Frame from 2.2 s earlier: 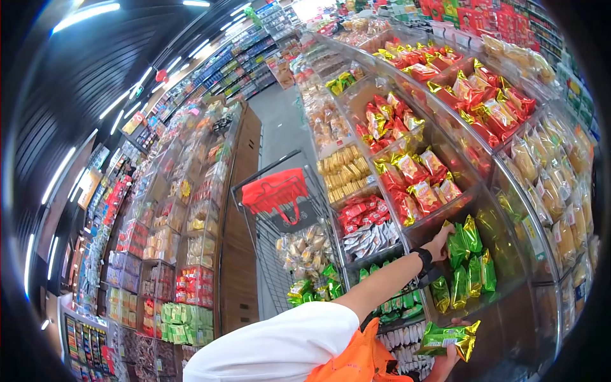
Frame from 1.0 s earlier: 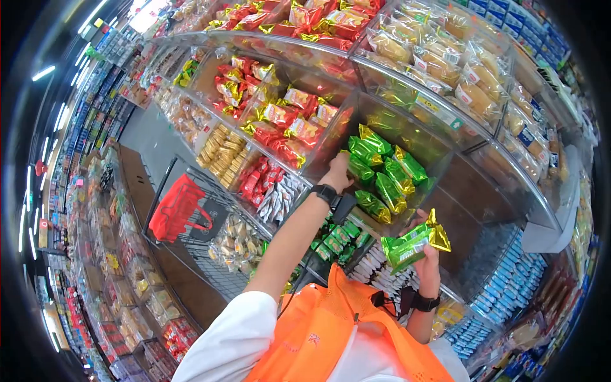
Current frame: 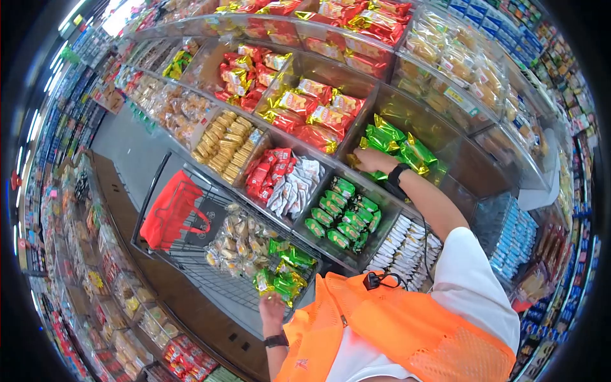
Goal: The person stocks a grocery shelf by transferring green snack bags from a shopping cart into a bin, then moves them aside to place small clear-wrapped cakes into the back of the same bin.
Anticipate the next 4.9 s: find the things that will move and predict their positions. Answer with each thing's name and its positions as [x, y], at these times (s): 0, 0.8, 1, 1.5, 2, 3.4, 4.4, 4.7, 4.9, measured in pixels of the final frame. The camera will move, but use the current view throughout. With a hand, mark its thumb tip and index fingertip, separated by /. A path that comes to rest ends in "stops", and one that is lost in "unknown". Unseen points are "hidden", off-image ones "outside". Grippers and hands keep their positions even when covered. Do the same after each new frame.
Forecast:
green and gold snack bag: [264, 282] [264, 282] [260, 282] [264, 280] [265, 279] [276, 233] [455, 193] stops
green and gold snack bag: hidden hidden hidden hidden hidden hidden [405, 128] [396, 129] [389, 124]
left hand: [265, 294]/[270, 291] [282, 297]/[278, 295] [277, 288]/[267, 283] [274, 284]/[258, 280] [271, 284]/[267, 286] [275, 279]/[276, 254] [394, 134]/[407, 117] [390, 119]/[399, 112] [382, 121]/[392, 105]
right hand: [358, 168]/[357, 156] [387, 183]/[384, 184] [385, 182]/[389, 184] [405, 184]/[407, 173] [401, 181]/[410, 183] [290, 243]/[291, 204] [448, 207]/[472, 188] [449, 212]/[472, 189] [450, 212]/[472, 189]

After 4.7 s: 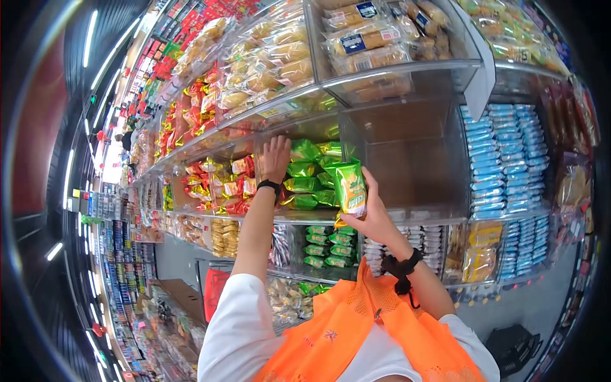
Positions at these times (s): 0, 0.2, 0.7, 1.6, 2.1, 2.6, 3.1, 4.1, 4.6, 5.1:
green and gold snack bag: [350, 189] [350, 190] [332, 214] [329, 199] stops
green and gold snack bag: [304, 151] [298, 151] [298, 151] [306, 150] [307, 150] [307, 150] [308, 148] [288, 150] [290, 149] [281, 146]
left hand: [285, 153]/[286, 142] [283, 159]/[278, 142] [316, 212]/[329, 195] [284, 177]/[295, 155] [295, 179]/[296, 142] [282, 161]/[296, 140] [302, 177]/[293, 142] [303, 175]/[307, 141] [348, 167]/[342, 140] [303, 173]/[312, 145]
right hand: [344, 215]/[365, 168] [343, 216]/[363, 169] [339, 213]/[339, 199] [327, 221]/[331, 198] [329, 220]/[336, 204] [330, 219]/[339, 207] stops

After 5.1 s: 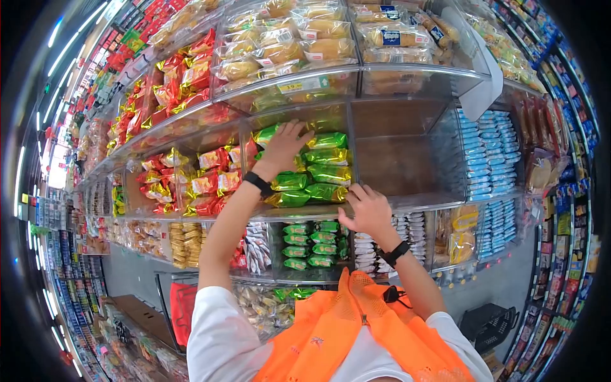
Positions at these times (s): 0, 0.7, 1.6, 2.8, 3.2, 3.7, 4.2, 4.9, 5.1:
green and gold snack bag: [271, 135] [299, 145] [332, 135] [325, 133] [325, 133] [322, 133] [317, 135] [310, 137] [311, 139]
left hand: [300, 164]/[314, 134] [282, 153]/[288, 132] [326, 135]/[330, 124] [309, 155]/[318, 142] [320, 149]/[330, 142] [307, 188]/[303, 169] [311, 200]/[314, 181] [315, 188]/[313, 182] [312, 176]/[311, 175]
right hand: [343, 209]/[352, 199] [342, 210]/[353, 200] [344, 209]/[353, 198] [343, 209]/[353, 199] [346, 208]/[352, 198] [326, 151]/[314, 143] [328, 149]/[320, 141] [325, 150]/[314, 130] [327, 152]/[319, 131]

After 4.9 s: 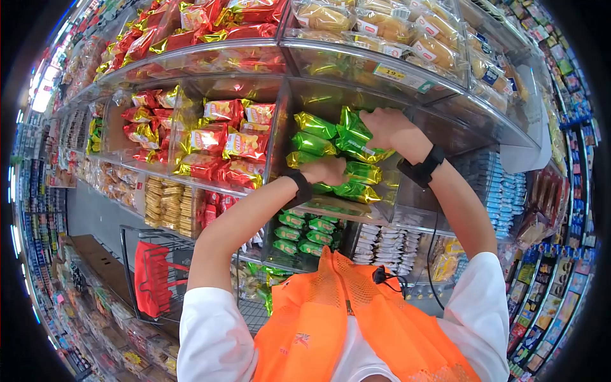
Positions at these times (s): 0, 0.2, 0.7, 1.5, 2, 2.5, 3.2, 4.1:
left hand: [341, 179]/[338, 170] [342, 165]/[339, 163] [343, 179]/[343, 163] [324, 123]/[330, 119] [325, 128]/[330, 117] [315, 150]/[327, 138] [276, 332]/[271, 324] [272, 298]/[265, 293]
right hand: [373, 146]/[366, 119] [373, 148]/[371, 122] [371, 145]/[366, 124] [379, 174]/[373, 159] [368, 206]/[369, 194] [369, 208]/[370, 193] [322, 131]/[317, 114] [267, 276]/[251, 269]

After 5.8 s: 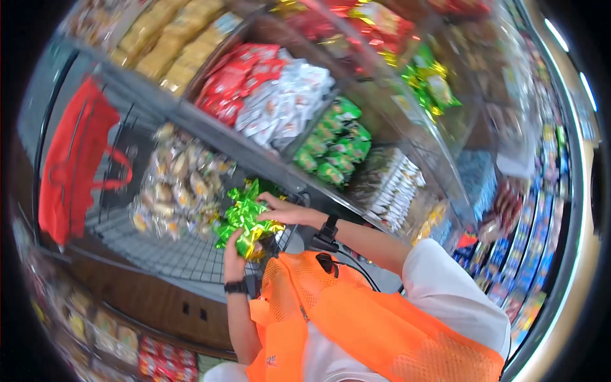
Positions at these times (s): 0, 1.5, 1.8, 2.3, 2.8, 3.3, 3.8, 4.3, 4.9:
bunch of green and gold snack bags: [244, 220] [392, 65] [403, 65] [400, 64] [414, 67] [419, 60] stops
green and gold snack bags: hidden hidden hidden hidden hidden hidden [224, 243] [221, 241] [216, 224]
left hand: [244, 237]/[244, 228] [404, 66]/[391, 71] [424, 66]/[407, 70] [419, 66]/[380, 76] [425, 88]/[420, 57] [435, 94]/[438, 85] [247, 246]/[232, 239] [251, 242]/[231, 237] [224, 219]/[216, 228]
right hand: [259, 217]/[256, 203] [421, 66]/[427, 45] [432, 63]/[437, 41] [433, 68]/[434, 47] [445, 95]/[447, 90] [446, 83]/[446, 85] [356, 200]/[352, 187] [261, 210]/[256, 181] [249, 224]/[244, 207]

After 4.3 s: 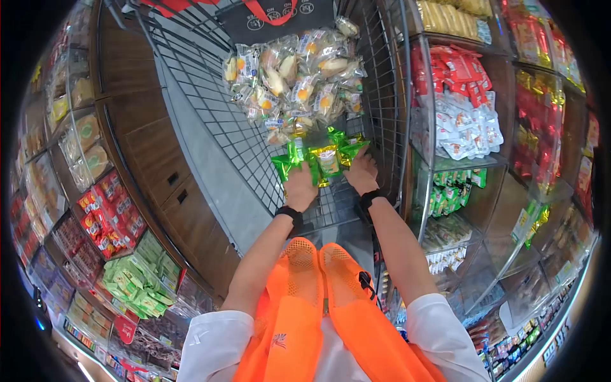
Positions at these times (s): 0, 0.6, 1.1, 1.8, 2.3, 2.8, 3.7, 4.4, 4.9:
green and gold snack bags: [291, 162] [298, 143] [304, 151] [387, 184] [544, 291] [528, 257] [526, 253] [534, 238] [534, 238]
pair of green and gold snack bags: [336, 156] [331, 158] [327, 162] [418, 219] [487, 306] [475, 316] [486, 313] [516, 262] [527, 269]
left hand: [316, 189]/[302, 167] [312, 146]/[291, 145] [314, 165]/[290, 148] [375, 221]/[376, 187] [522, 306]/[558, 274] [524, 259]/[531, 251] [521, 243]/[533, 252] [530, 236]/[539, 236] [531, 225]/[541, 218]
right hand: [347, 171]/[367, 146] [329, 173]/[335, 154] [326, 165]/[323, 159] [420, 223]/[424, 189] [482, 319]/[488, 294] [470, 330]/[475, 308] [480, 322]/[487, 305] [515, 264]/[517, 245] [529, 268]/[529, 252]

